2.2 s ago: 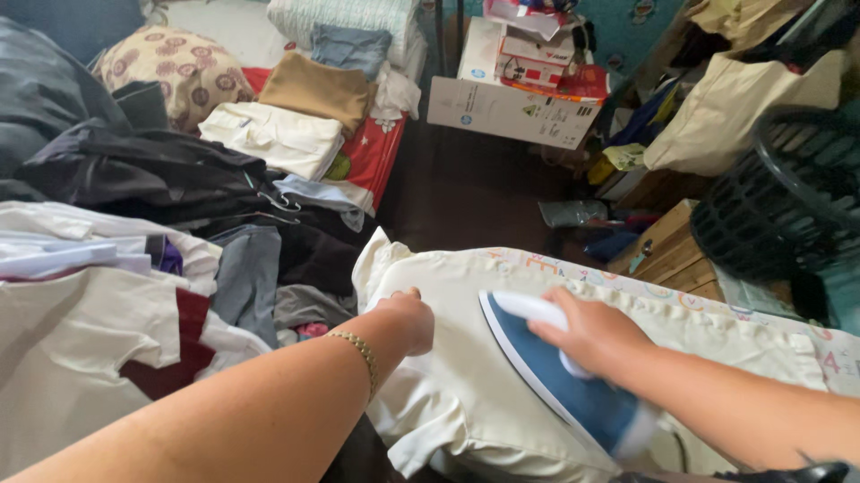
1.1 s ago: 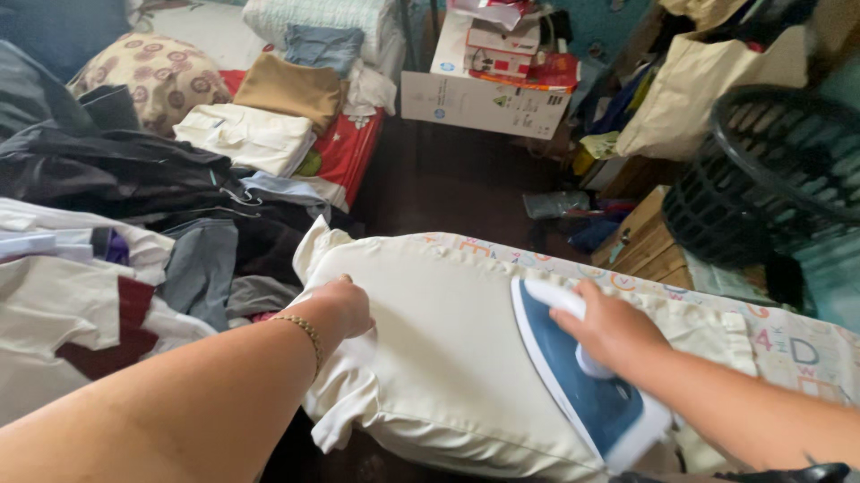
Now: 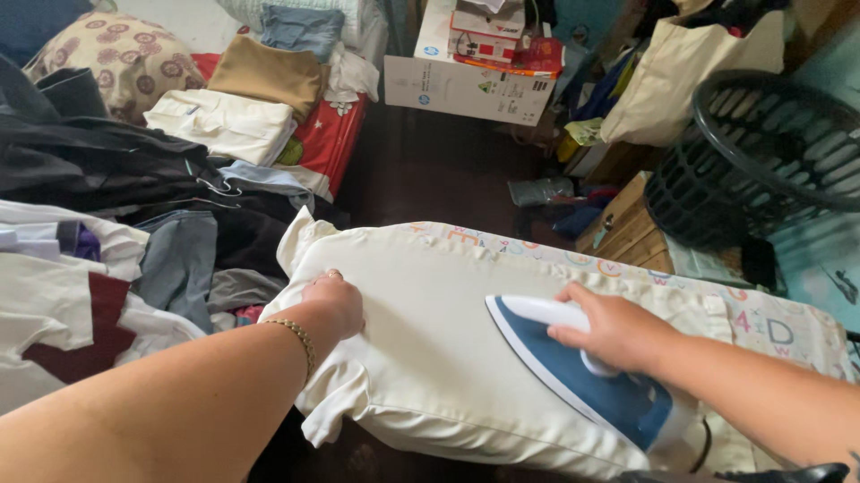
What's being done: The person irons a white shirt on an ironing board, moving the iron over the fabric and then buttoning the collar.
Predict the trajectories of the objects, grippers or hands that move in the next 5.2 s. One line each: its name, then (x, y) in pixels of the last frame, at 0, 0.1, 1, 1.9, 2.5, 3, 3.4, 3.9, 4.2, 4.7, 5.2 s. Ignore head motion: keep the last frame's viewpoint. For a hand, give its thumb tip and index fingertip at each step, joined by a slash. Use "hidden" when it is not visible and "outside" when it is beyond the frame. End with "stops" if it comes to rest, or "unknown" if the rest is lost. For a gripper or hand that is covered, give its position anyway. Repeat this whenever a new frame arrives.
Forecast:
blue and white clothes iron: (586, 370) (579, 369) (506, 307) (563, 343) (575, 332) (589, 353) (562, 308) (555, 299) (576, 355) (576, 362) (533, 324)
right hand: (548, 328)/(558, 300) (543, 332)/(555, 307) (472, 260)/(492, 240) (531, 301)/(544, 276) (544, 305)/(552, 280) (562, 313)/(579, 292) (531, 258)/(554, 248) (525, 247)/(553, 239) (544, 308)/(568, 291) (542, 314)/(560, 288) (499, 278)/(520, 256)

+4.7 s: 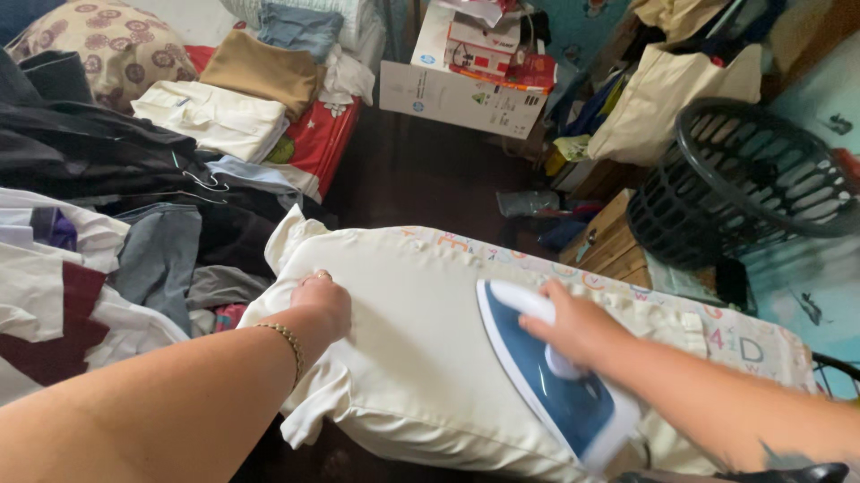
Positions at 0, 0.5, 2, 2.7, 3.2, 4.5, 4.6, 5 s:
blue and white clothes iron: (554, 373) (514, 333) (472, 357) (402, 294) (368, 262) (491, 350) (450, 342) (386, 352)
cream-white short-sleeved shirt: (443, 341) (439, 343) (410, 357) (406, 367) (414, 360) (427, 347) (419, 353) (444, 291)
left hand: (339, 321)/(331, 301) (334, 320)/(332, 307) (345, 330)/(324, 309) (327, 351)/(324, 326) (327, 349)/(333, 312) (300, 311)/(266, 287) (294, 314)/(266, 292) (272, 314)/(254, 295)
right hand: (523, 324)/(542, 299) (484, 286)/(506, 265) (432, 320)/(451, 296) (362, 268)/(377, 239) (319, 232)/(340, 207) (458, 324)/(475, 306) (416, 325)/(429, 300) (352, 326)/(371, 295)

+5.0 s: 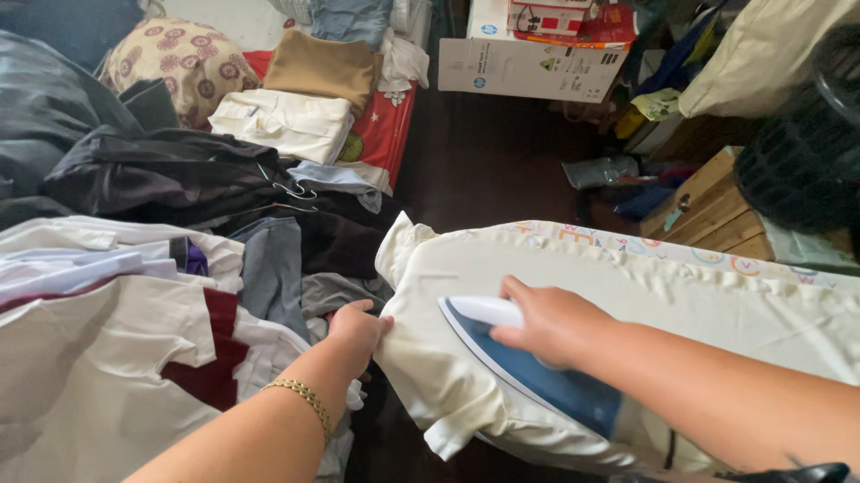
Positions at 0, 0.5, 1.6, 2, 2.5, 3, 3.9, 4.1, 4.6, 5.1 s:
blue and white clothes iron: (535, 362) (493, 351) (569, 380) (784, 437) (761, 409) (612, 349) (755, 365) (770, 359) (763, 370) (728, 333)
cream-white short-sleeved shirt: (564, 288) (579, 295) (639, 328) (584, 360) (554, 334) (531, 355) (574, 359) (601, 360) (611, 356) (601, 354)
left hand: (394, 319)/(369, 300) (394, 319)/(380, 302) (447, 352)/(449, 324) (469, 372)/(457, 343) (461, 350)/(449, 326) (464, 359)/(459, 345) (511, 394)/(471, 348) (577, 404)/(553, 371) (598, 414)/(581, 389) (596, 419)/(581, 398)
right hand: (497, 338)/(507, 302) (457, 324)/(469, 290) (533, 344)/(547, 308) (742, 401)/(742, 365) (732, 386)/(694, 340) (585, 325)/(568, 288) (722, 327)/(703, 284) (743, 324)/(726, 293) (735, 336)/(723, 295) (693, 295)/(694, 278)

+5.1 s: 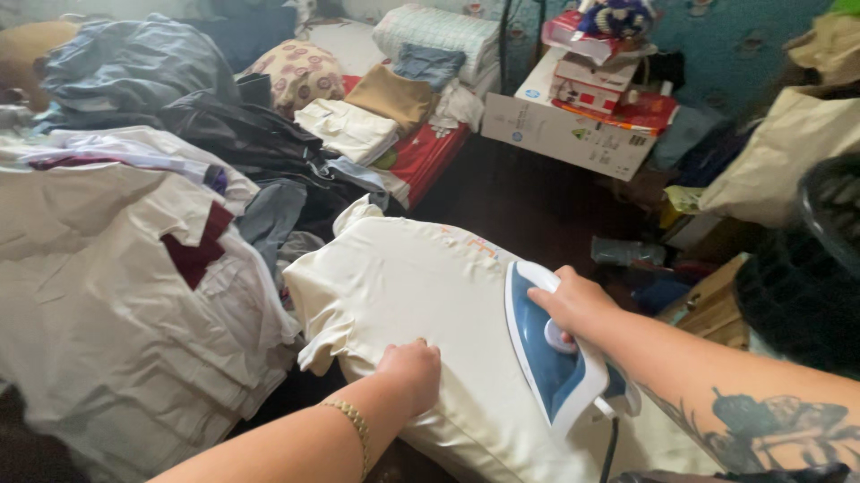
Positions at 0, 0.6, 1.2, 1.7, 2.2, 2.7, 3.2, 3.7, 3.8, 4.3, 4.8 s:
blue and white clothes iron: (562, 342) (565, 333) (520, 312) (520, 316) (591, 412) (531, 393) (558, 445) (485, 389) (500, 403) (445, 372) (427, 369)
cream-white short-sleeved shirt: (457, 333) (448, 317) (430, 312) (426, 311) (450, 344) (458, 311) (461, 333) (458, 311) (458, 321) (444, 297) (437, 288)
left hand: (426, 379)/(428, 365) (438, 380)/(440, 371) (435, 389)/(437, 375) (438, 390)/(440, 375) (424, 395)/(429, 379) (384, 343)/(361, 342) (352, 334)/(339, 343) (356, 330)/(351, 331) stops
right hand: (531, 294)/(553, 290) (534, 283)/(558, 282) (493, 269)/(511, 263) (487, 270)/(507, 266) (569, 383)/(574, 350) (499, 365)/(504, 330) (541, 435)/(531, 391) (457, 368)/(457, 337) (472, 388)/(463, 353) (417, 350)/(425, 322) (398, 343)/(412, 313)

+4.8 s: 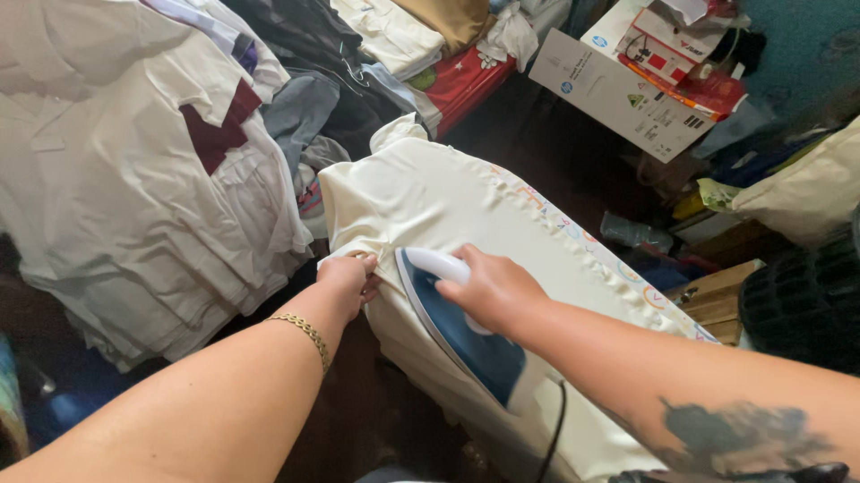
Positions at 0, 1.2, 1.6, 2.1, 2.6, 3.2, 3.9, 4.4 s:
blue and white clothes iron: (462, 322) (563, 418) outside (627, 478) outside outside outside outside
cream-white short-sleeved shirt: (470, 239) (495, 289) (506, 309) (493, 306) (511, 300) (515, 308) (522, 309) (496, 304)
left hand: (376, 259)/(375, 256) (367, 257)/(363, 256) (414, 284)/(387, 283) (436, 327)/(390, 307) (440, 325)/(398, 305) (440, 333)/(399, 310) (449, 326)/(404, 306) (424, 321)/(372, 298)
right hand: (440, 289)/(456, 260) (551, 379)/(562, 346) (671, 472)/(673, 429) (612, 446)/(608, 399) (612, 455)/(606, 407) outside/(635, 450) outside/(706, 480) outside/(701, 478)

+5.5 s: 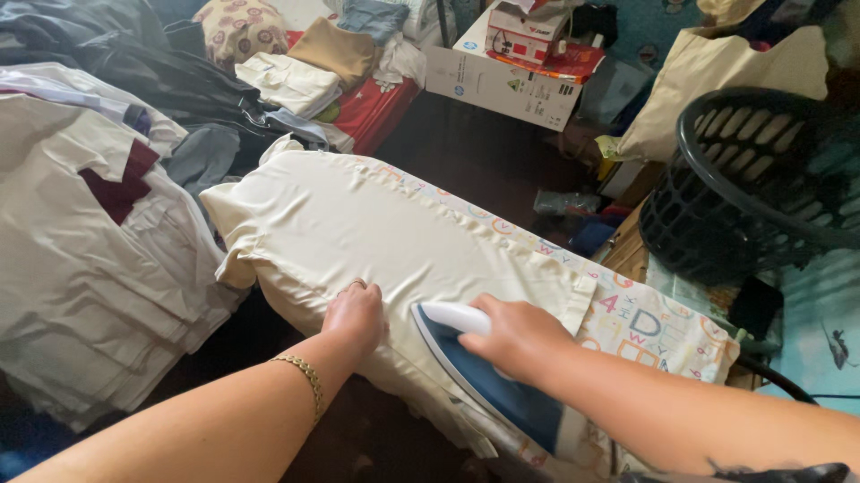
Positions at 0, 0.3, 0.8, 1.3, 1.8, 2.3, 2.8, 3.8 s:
blue and white clothes iron: (494, 376) (529, 397) (506, 378) (551, 383) (547, 379) (514, 326) (507, 312) (508, 312)
cream-white short-sleeved shirt: (396, 263) (390, 269) (400, 264) (392, 267) (396, 268) (383, 265) (387, 262) (378, 267)
left hand: (381, 322)/(372, 305) (372, 322)/(368, 310) (371, 310)/(373, 303) (368, 308)/(367, 304) (371, 319)/(372, 304) (369, 314)/(367, 298) (416, 342)/(424, 325) (358, 334)/(364, 313)
right hand: (466, 344)/(470, 314) (502, 368)/(500, 331) (481, 347)/(489, 318) (528, 345)/(536, 313) (528, 358)/(534, 327) (494, 286)/(511, 261) (484, 267)/(507, 246) (481, 260)/(509, 259)

